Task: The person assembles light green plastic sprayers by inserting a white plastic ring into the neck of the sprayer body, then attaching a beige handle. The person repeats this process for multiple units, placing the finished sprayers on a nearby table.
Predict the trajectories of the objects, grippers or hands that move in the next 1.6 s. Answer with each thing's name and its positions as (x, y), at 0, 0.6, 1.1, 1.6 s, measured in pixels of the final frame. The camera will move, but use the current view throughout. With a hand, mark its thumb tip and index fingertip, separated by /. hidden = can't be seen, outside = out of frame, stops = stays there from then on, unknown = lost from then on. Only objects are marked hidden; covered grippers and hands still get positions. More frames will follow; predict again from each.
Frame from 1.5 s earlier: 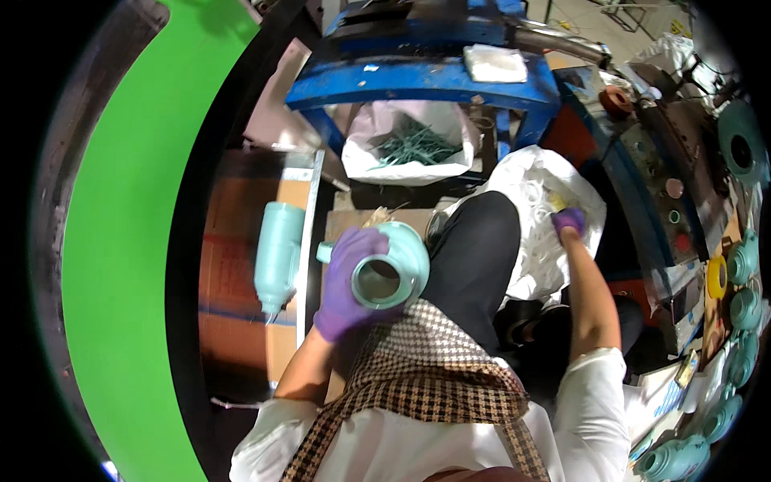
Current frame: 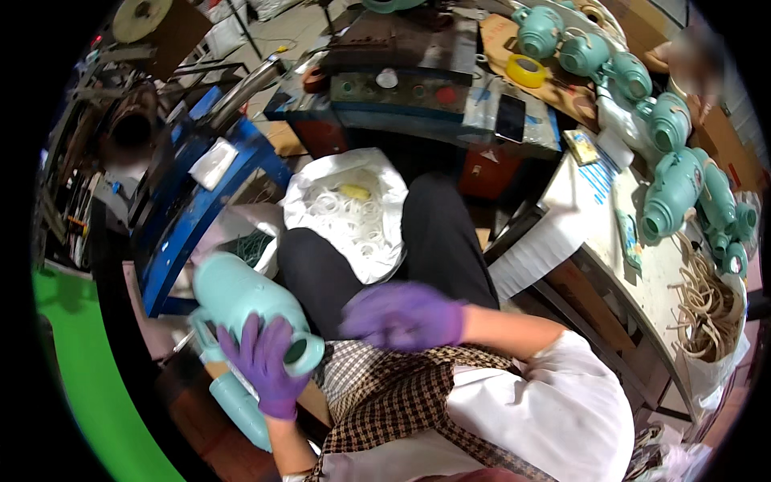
light green plastic jug body: (251, 306) (300, 272) (309, 272) (302, 269)
left hand: (312, 346)/(294, 331) (369, 370)/(384, 358) (377, 354)/(389, 340) (365, 376)/(359, 350)
right hand: (385, 328)/(368, 321) (601, 196)/(604, 193) (292, 213)/(298, 208) (296, 195)/(292, 171)

